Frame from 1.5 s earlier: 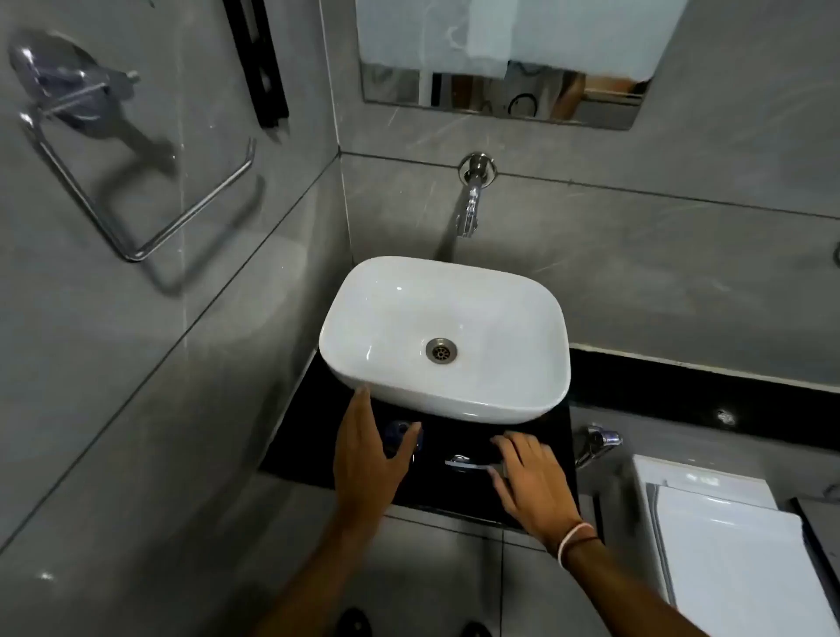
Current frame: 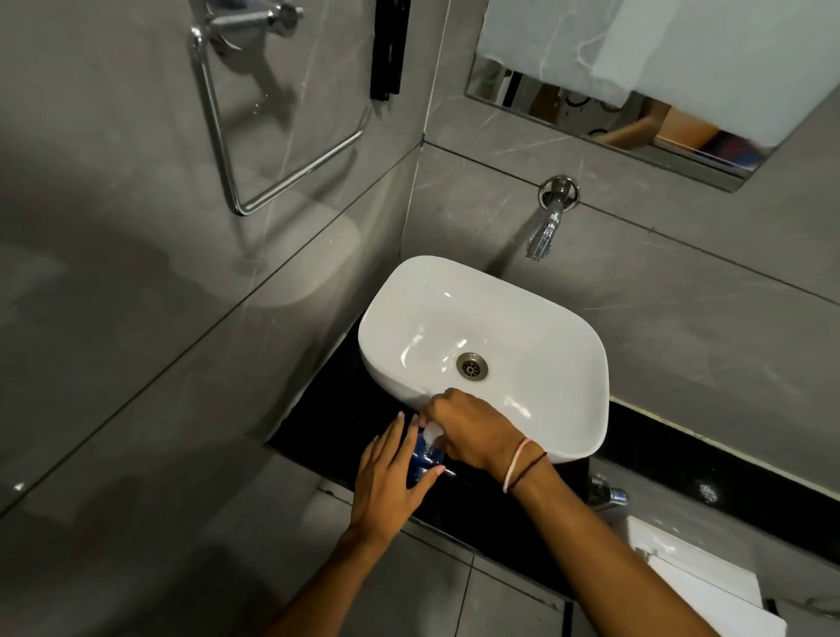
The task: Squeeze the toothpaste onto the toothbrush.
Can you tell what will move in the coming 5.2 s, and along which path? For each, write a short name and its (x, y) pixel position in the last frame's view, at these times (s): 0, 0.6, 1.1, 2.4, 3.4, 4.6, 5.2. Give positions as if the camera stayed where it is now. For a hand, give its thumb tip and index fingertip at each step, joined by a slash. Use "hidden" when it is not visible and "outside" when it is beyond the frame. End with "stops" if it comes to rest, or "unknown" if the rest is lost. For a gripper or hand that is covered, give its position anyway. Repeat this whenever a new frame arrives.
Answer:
left hand: (442, 467)/(413, 421) (439, 467)/(414, 424) (434, 468)/(414, 421) (435, 468)/(414, 423) (428, 476)/(413, 426) (437, 471)/(413, 429) (427, 476)/(414, 427)
right hand: (447, 436)/(427, 424) (438, 449)/(433, 424) (426, 457)/(433, 433) (421, 448)/(427, 433) (423, 447)/(420, 427) (441, 444)/(413, 436) (414, 456)/(431, 442)

